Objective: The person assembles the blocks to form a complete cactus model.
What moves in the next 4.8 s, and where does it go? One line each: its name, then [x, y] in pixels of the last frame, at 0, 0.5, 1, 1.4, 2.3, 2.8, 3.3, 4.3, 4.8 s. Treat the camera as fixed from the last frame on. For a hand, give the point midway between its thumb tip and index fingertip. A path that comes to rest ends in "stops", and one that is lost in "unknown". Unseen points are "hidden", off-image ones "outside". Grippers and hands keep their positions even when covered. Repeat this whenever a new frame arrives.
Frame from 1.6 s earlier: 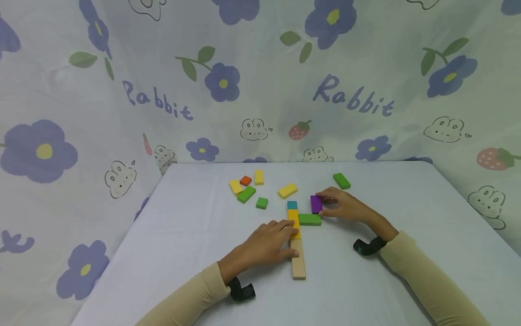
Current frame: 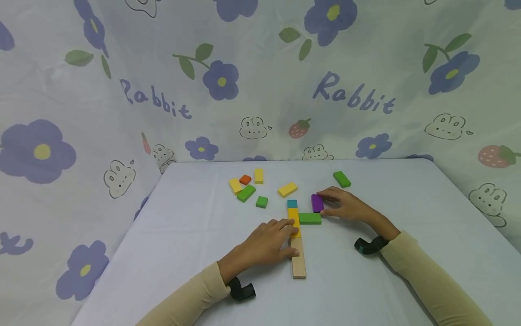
right hand: [315, 205] [315, 206] [316, 207] [316, 207] [315, 207] [315, 207] [315, 207] [317, 204] [324, 193]

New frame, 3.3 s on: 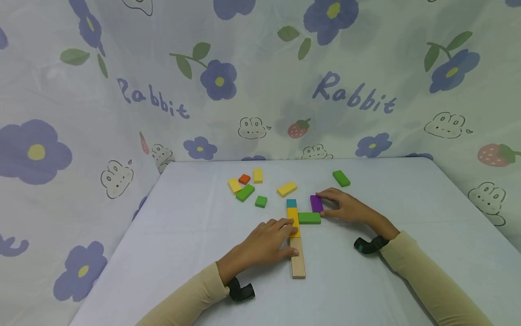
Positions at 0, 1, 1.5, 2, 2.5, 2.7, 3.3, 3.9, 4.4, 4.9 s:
green rectangular block: [341, 178] [341, 178] [341, 178] [341, 178] [341, 178] [342, 179] [341, 179] [340, 179] [340, 179] [330, 179]
right hand: [315, 207] [317, 204] [324, 193] [337, 175] [342, 176] [341, 177] [340, 180] [338, 180] [337, 180] [328, 179]

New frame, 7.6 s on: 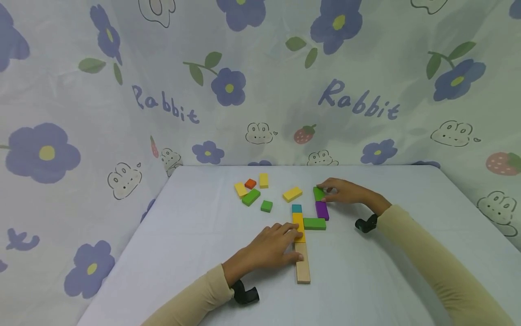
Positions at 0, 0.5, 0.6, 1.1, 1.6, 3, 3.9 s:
left hand: [299, 249] [299, 250] [299, 250] [299, 250] [299, 250] [299, 251] [282, 196]
right hand: [315, 195] [316, 195] [316, 195] [315, 194] [315, 194] [314, 212] [315, 212]

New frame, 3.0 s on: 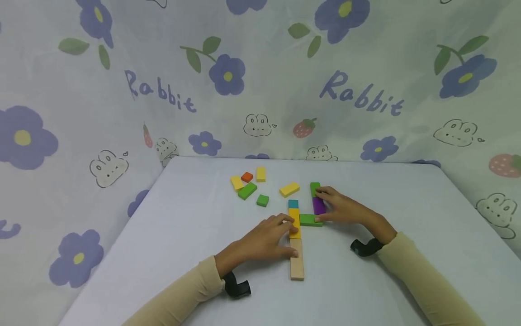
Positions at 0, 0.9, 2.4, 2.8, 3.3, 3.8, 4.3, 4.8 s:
left hand: [294, 246] [278, 190] [288, 192] [287, 190] [285, 185] [287, 191] stops

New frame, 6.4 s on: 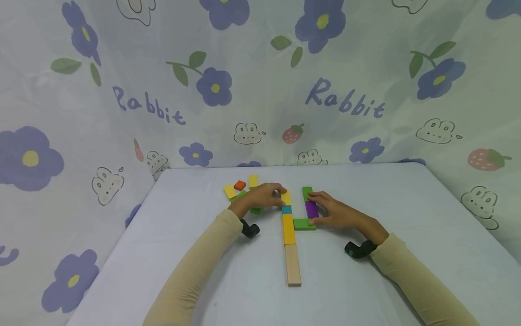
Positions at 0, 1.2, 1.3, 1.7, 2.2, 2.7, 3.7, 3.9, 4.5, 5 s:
light yellow rectangular block: [253, 180] [253, 180] [253, 180] [253, 180] [253, 180] [253, 180] [267, 175] [273, 176] [283, 180] [284, 180]
left hand: [282, 200] [259, 181] [255, 180] [250, 180] [250, 181] [248, 182] [262, 177] [268, 179] [279, 182] [280, 182]

